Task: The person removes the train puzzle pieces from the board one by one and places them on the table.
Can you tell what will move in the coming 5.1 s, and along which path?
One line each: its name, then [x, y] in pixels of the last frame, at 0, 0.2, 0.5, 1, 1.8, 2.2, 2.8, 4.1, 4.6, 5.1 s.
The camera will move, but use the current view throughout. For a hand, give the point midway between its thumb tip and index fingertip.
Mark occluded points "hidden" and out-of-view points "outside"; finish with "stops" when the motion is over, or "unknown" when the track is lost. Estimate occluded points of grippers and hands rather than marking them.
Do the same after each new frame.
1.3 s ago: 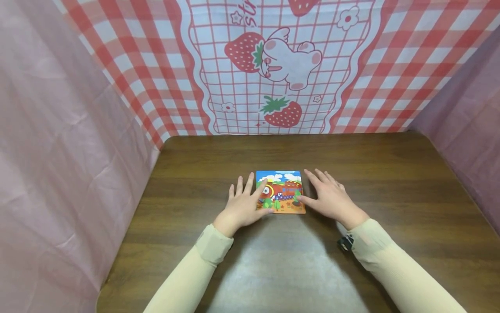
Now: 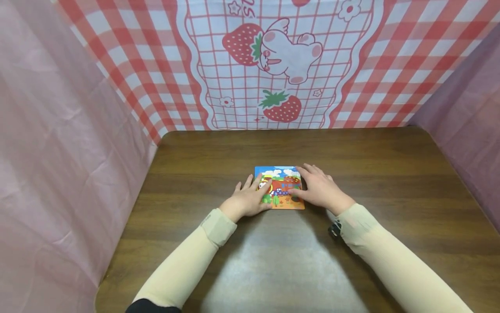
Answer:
puzzle piece with cloud and red train carriage: [292, 175] [292, 175] [292, 175] [292, 175] [292, 175] [291, 175] [292, 174] [299, 171] [318, 169] [340, 171]

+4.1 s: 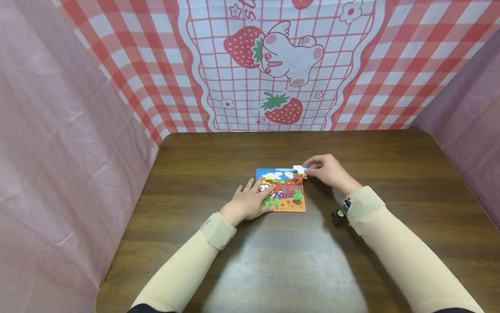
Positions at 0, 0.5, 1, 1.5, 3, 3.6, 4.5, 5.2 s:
puzzle piece with cloud and red train carriage: [300, 173] [319, 172] [341, 174] [360, 179] stops
right hand: [308, 169] [328, 168] [349, 171] [367, 175] [365, 176] [363, 176] [362, 176] [349, 167]

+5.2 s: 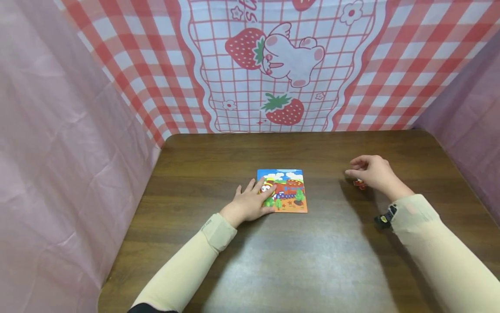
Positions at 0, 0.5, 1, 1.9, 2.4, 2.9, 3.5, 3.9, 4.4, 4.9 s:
puzzle piece with blue sky and green tab: [280, 177] [280, 177] [280, 177] [280, 177] [280, 177] [280, 177] [280, 176] [280, 176] [285, 173] [297, 172]
right hand: [351, 168] [317, 171] [295, 178] [288, 178] [289, 177] [289, 176] [290, 176] [290, 175] [296, 172] [309, 171]

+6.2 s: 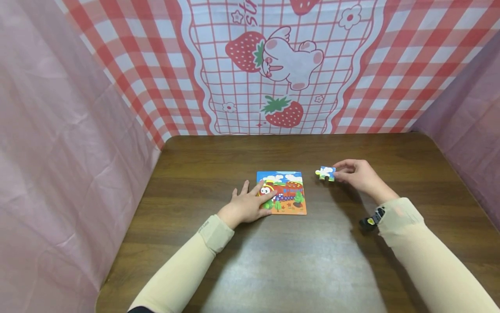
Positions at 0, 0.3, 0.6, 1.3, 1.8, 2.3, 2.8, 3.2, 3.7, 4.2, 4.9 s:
puzzle piece with blue sky and green tab: [327, 173] [333, 174] [341, 174] [337, 178] stops
right hand: [336, 171] [343, 172] [350, 172] [346, 176] [346, 177] [343, 179] unknown

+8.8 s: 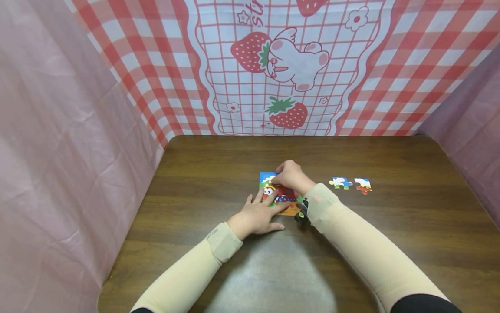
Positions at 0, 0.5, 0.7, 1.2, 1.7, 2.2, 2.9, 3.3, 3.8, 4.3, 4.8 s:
puzzle piece with cloud and yellow train roof: [269, 180] [269, 180] [269, 180] [270, 179] [270, 179] [282, 176] [302, 172] [314, 174] [319, 179] stops
right hand: [278, 177] [277, 177] [277, 177] [276, 175] [277, 173] [290, 171] [311, 168] [322, 170] [328, 175] stops

